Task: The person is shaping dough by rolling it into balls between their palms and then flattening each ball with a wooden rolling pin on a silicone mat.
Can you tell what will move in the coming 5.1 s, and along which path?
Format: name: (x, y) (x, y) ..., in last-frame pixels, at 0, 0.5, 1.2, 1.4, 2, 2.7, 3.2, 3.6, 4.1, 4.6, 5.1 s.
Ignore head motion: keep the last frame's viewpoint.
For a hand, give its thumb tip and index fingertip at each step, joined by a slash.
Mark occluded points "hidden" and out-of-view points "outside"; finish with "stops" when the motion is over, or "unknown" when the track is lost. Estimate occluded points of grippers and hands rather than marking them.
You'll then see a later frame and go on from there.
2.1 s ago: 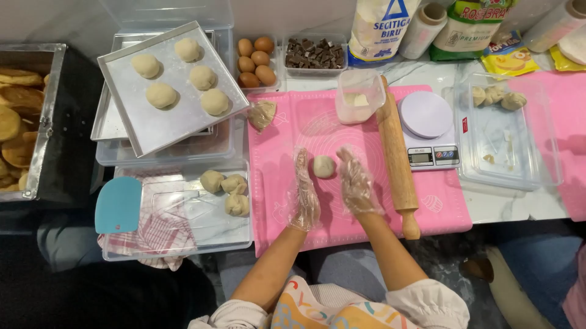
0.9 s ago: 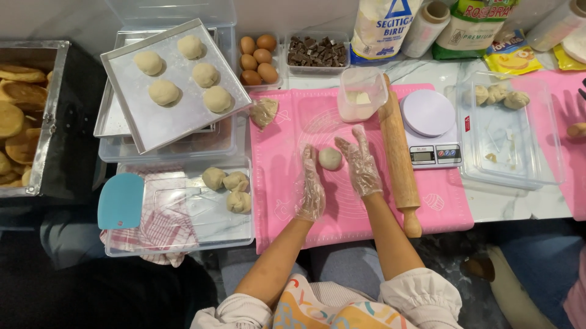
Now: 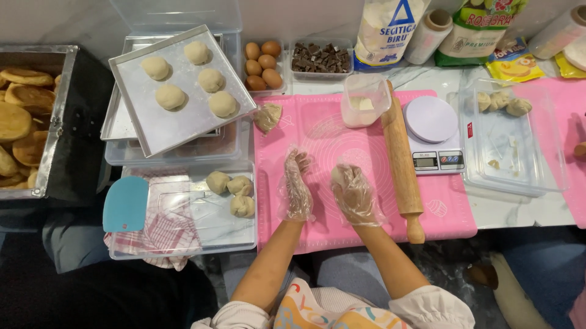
smooth dough ball: (342, 176) (338, 171) (332, 163) (332, 167) (330, 168) (324, 169) (324, 172) (321, 172) (340, 173) (332, 174) (331, 171)
left hand: (289, 161)/(295, 151) (300, 161)/(299, 151) (319, 156)/(319, 149) (306, 158)/(307, 145) (306, 166)/(299, 150) (297, 166)/(298, 146) (299, 160)/(300, 144) (309, 165)/(308, 151) (326, 173)/(325, 159) (295, 176)/(301, 153) (321, 185)/(316, 168)
right hand: (330, 180)/(333, 160) (328, 187)/(329, 170) (348, 146)/(342, 137) (346, 159)/(341, 143) (342, 149)/(332, 139) (359, 160)/(353, 152) (343, 165)/(344, 154) (344, 155)/(342, 144) (351, 153)/(349, 143) (480, 159)/(511, 145) (331, 168)/(334, 164)

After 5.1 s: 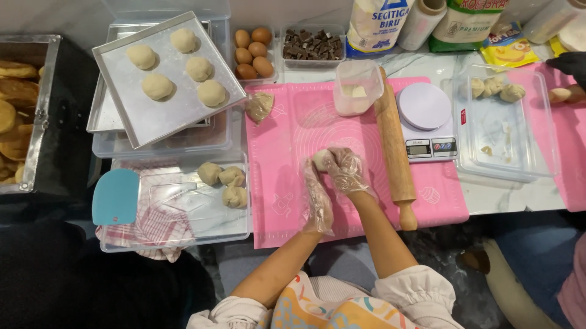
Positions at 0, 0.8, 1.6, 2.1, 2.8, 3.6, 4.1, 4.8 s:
smooth dough ball: (323, 160) hidden hidden hidden (334, 160) (328, 163) (317, 157) (267, 147)
left hand: (313, 174)/(308, 157) (281, 162)/(280, 150) (320, 156)/(333, 146) (306, 153)/(319, 137) (327, 164)/(327, 145) (333, 172)/(331, 154) (307, 159)/(315, 153) (262, 146)/(259, 132)
right hand: (324, 157)/(327, 153) (311, 159)/(318, 145) (341, 163)/(330, 140) (336, 153)/(335, 133) (348, 139)/(340, 127) (353, 142)/(352, 133) (321, 173)/(315, 150) (306, 139)/(298, 135)

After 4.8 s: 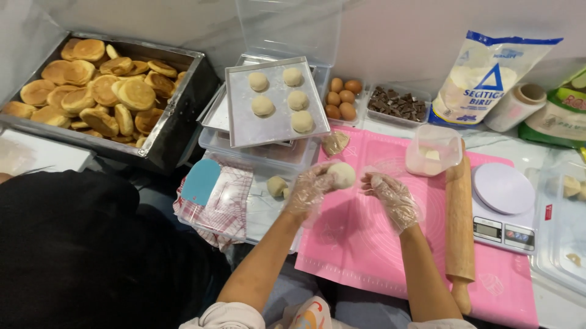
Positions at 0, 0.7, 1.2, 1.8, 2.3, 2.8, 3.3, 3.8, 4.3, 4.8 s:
smooth dough ball: (341, 175) (268, 125) stops
lumpy dough piece: (277, 186) (277, 186) (277, 186) (277, 186) (277, 186) (276, 180) (349, 187) (418, 198) (411, 195) (403, 193)
left hand: (337, 173)/(336, 161) (259, 119)/(261, 116) (258, 110)/(258, 103) (260, 98)/(256, 88) (281, 178)/(283, 168) (281, 186)/(281, 177) (352, 194)/(346, 184) (357, 203)/(349, 187) (362, 181)/(348, 161) (381, 196)/(362, 156)
right hand: (374, 180)/(367, 175) (374, 171)/(369, 169) (379, 172)/(375, 170) (379, 173)/(375, 172) (380, 174)/(377, 173) (379, 175)/(376, 174) (376, 179)/(365, 174) (399, 195)/(405, 198) (381, 199)/(396, 181) (365, 217)/(365, 214)

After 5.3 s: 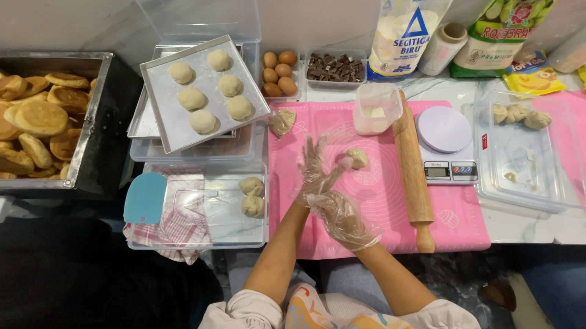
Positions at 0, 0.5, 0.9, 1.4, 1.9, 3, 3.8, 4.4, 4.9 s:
lumpy dough piece: (357, 158) (357, 158) (357, 158) (357, 158) (357, 158) (357, 158) (357, 158) (352, 158) (343, 176)
left hand: (352, 165)/(324, 133) (271, 143)/(285, 118) (260, 142)/(298, 112) (270, 159)/(291, 132) (270, 181)/(282, 159) (274, 183)/(294, 166) (280, 180)/(305, 169) (278, 182)/(298, 167) (280, 175)/(295, 176)
right hand: (320, 209)/(320, 207) (328, 193)/(331, 177) (309, 199)/(308, 193) (339, 181)/(338, 171) (371, 108)/(381, 93) (379, 130)/(375, 126) (366, 138)/(370, 137) (395, 192)/(366, 163) (334, 177)/(338, 166)

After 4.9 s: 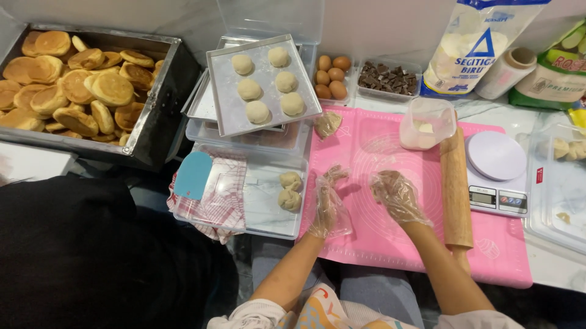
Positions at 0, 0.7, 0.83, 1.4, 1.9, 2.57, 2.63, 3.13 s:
lumpy dough piece: (381, 186) (391, 177) (388, 179) (363, 181) (385, 196) (387, 193) stops
left hand: (329, 172)/(342, 175) (315, 170)/(342, 167) (328, 173)/(347, 166) (360, 168)/(363, 173) (358, 187)/(345, 161) (346, 191)/(338, 165) stops
right hand: (372, 185)/(377, 174) (385, 171)/(386, 167) (386, 170)/(384, 162) (386, 171)/(384, 165) (378, 192)/(382, 178) (378, 195)/(389, 173) (377, 183)/(394, 169) (379, 197)/(389, 179)

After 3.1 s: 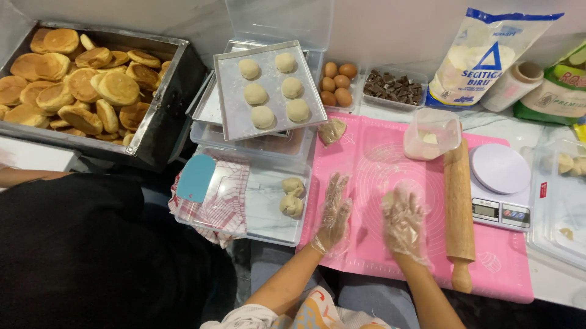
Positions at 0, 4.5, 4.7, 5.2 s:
left hand: (347, 202)/(342, 176) (348, 201)/(345, 177) (337, 192)/(337, 173) (368, 194)/(368, 175)
right hand: (382, 207)/(393, 190) (377, 197)/(386, 183) (404, 205)/(400, 189) (389, 201)/(392, 182)

